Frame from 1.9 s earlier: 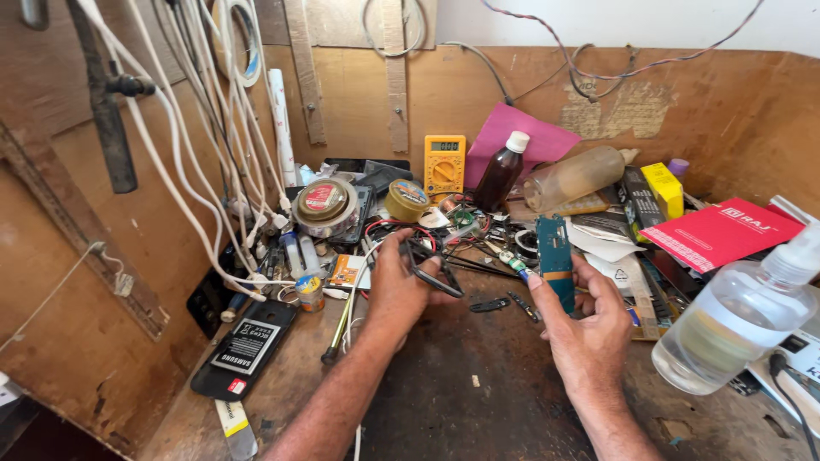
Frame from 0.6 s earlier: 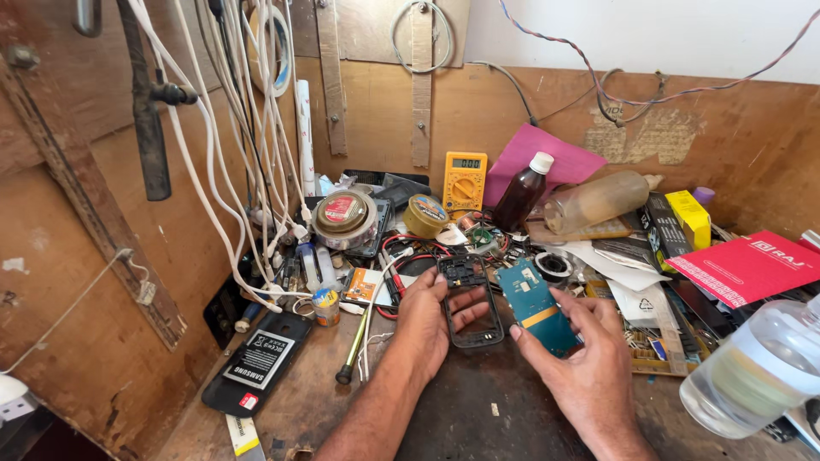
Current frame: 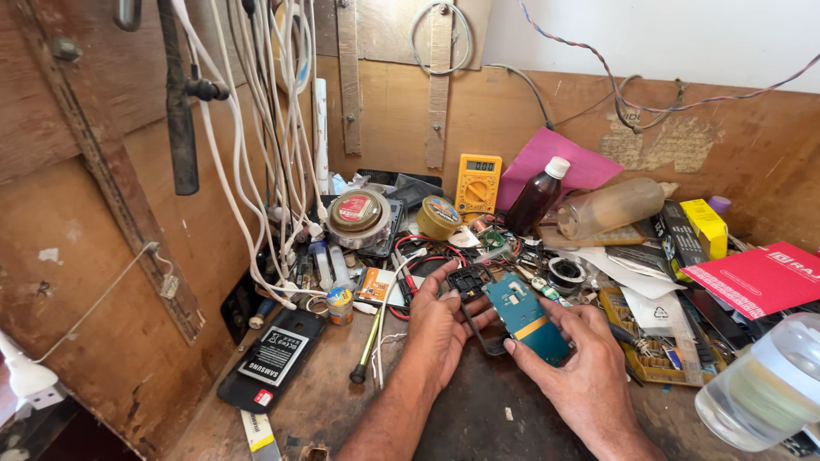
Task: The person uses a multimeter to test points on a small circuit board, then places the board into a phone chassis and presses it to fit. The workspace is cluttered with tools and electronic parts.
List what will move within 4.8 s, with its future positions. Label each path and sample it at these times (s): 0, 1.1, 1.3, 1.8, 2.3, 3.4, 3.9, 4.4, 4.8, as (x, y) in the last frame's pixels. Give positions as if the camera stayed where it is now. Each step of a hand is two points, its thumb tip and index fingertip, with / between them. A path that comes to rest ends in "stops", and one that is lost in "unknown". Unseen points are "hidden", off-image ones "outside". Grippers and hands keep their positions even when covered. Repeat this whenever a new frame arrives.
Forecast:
teal phone circuit board: (527, 320) (491, 306) (491, 308) (489, 305) stops
left hand: (454, 292)/(456, 264) (445, 282)/(461, 268) (444, 282)/(461, 270) (455, 276)/(462, 267) (480, 291)/(464, 270) (466, 289)/(458, 265) (466, 288)/(459, 262) (488, 304)/(456, 265) (489, 307)/(451, 262)
right hand: (513, 348)/(546, 302) (482, 333)/(506, 293) (483, 333)/(505, 292) (479, 332)/(504, 292) (480, 331)/(508, 294) (489, 328)/(502, 282) (515, 318)/(513, 307) (517, 325)/(508, 317) (520, 329)/(506, 321)

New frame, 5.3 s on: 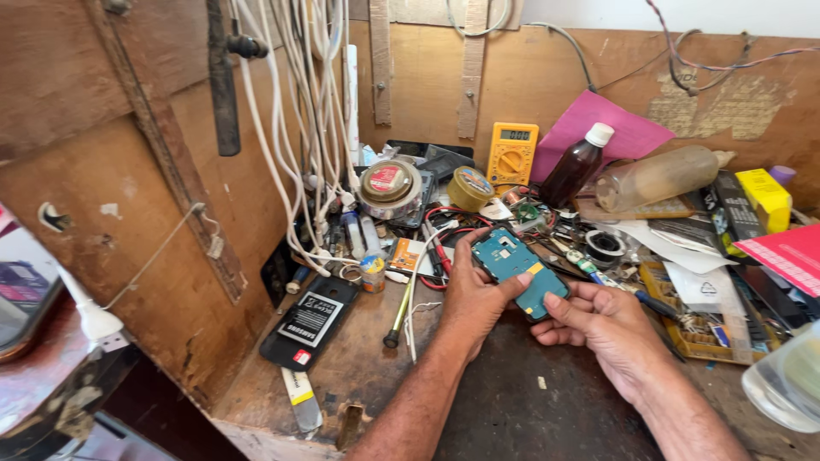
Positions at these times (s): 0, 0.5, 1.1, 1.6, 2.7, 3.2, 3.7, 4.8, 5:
teal phone circuit board: (519, 273) (518, 268) (547, 275) (544, 290) (536, 288) (536, 288) (533, 288) (526, 290) (526, 291)
black phone chassis frame: (516, 277) (517, 272) (546, 281) (543, 291) (532, 289) (532, 289) (529, 291) stops
left hand: (528, 277)/(492, 231) (511, 264)/(486, 231) (535, 282)/(523, 253) (516, 250)/(551, 267) (512, 258)/(548, 269) (509, 256)/(549, 268) (508, 253)/(545, 260) (503, 254)/(537, 256) (503, 253)/(537, 255)
right hand: (550, 298)/(538, 291) (569, 283)/(547, 290) (604, 272)/(610, 261) (591, 274)/(590, 261) (547, 285)/(580, 254) (546, 284)/(574, 246) (543, 284)/(571, 244) (526, 298)/(558, 247) (525, 297)/(559, 245)

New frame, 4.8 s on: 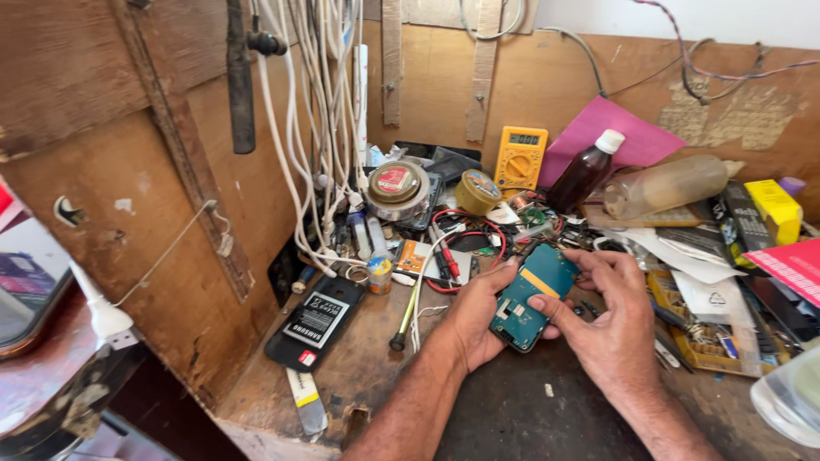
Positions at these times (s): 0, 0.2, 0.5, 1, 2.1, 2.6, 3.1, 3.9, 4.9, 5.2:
teal phone circuit board: (533, 296) (534, 296) (533, 296) (541, 301) (544, 311) (539, 302) (543, 301) (541, 298) (538, 301) (536, 304)
left hand: (510, 259)/(545, 262) (511, 258)/(545, 260) (511, 259)/(542, 261) (548, 275)/(555, 247) (529, 252)/(560, 266) (517, 253)/(545, 259) (519, 255)/(550, 261) (516, 253)/(542, 251) (520, 256)/(548, 255) (519, 257)/(547, 257)
right hand: (533, 303)/(567, 253) (533, 303)/(567, 251) (535, 303)/(559, 255) (589, 268)/(574, 256) (592, 269)/(570, 264) (552, 296)/(576, 260) (563, 289)/(575, 252) (558, 286)/(568, 250) stops

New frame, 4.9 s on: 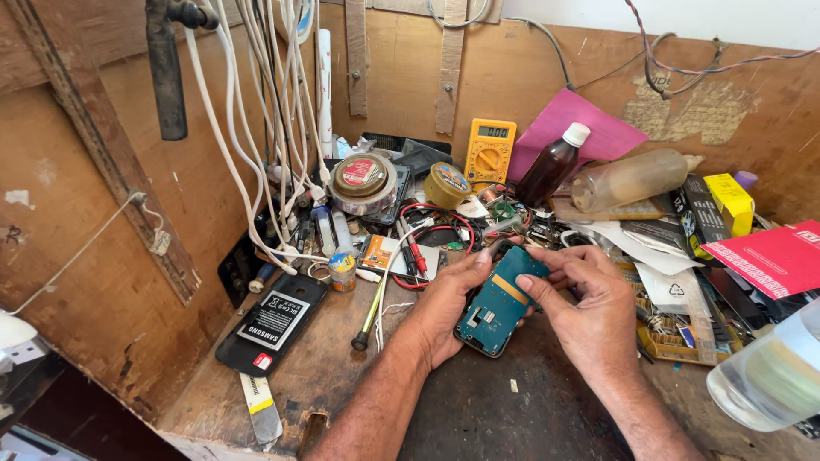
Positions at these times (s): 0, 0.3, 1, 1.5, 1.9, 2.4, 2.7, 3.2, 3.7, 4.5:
teal phone circuit board: (502, 300) (500, 302) (504, 310) (510, 257) (506, 261) (514, 280) (518, 278) (527, 274) (511, 287) (510, 289)
black phone chassis frame: (496, 298) (495, 300) (500, 310) (507, 263) (502, 267) (502, 289) (502, 288) (492, 282) (498, 290) (501, 294)
left hand: (485, 253)/(513, 252) (483, 254)/(513, 253) (490, 254)/(518, 277) (490, 255)/(492, 232) (487, 257)/(491, 240) (489, 272)/(491, 252) (493, 273)/(488, 238) (467, 260)/(473, 238) (457, 253)/(476, 239) (459, 256)/(480, 244)
right hand: (521, 284)/(529, 251) (517, 287)/(527, 252) (537, 278)/(531, 263) (557, 276)/(547, 265) (539, 280)/(546, 259) (516, 298)/(534, 275) (506, 302)/(530, 268) (521, 302)/(546, 258) (508, 314)/(524, 272) (505, 314)/(515, 274)

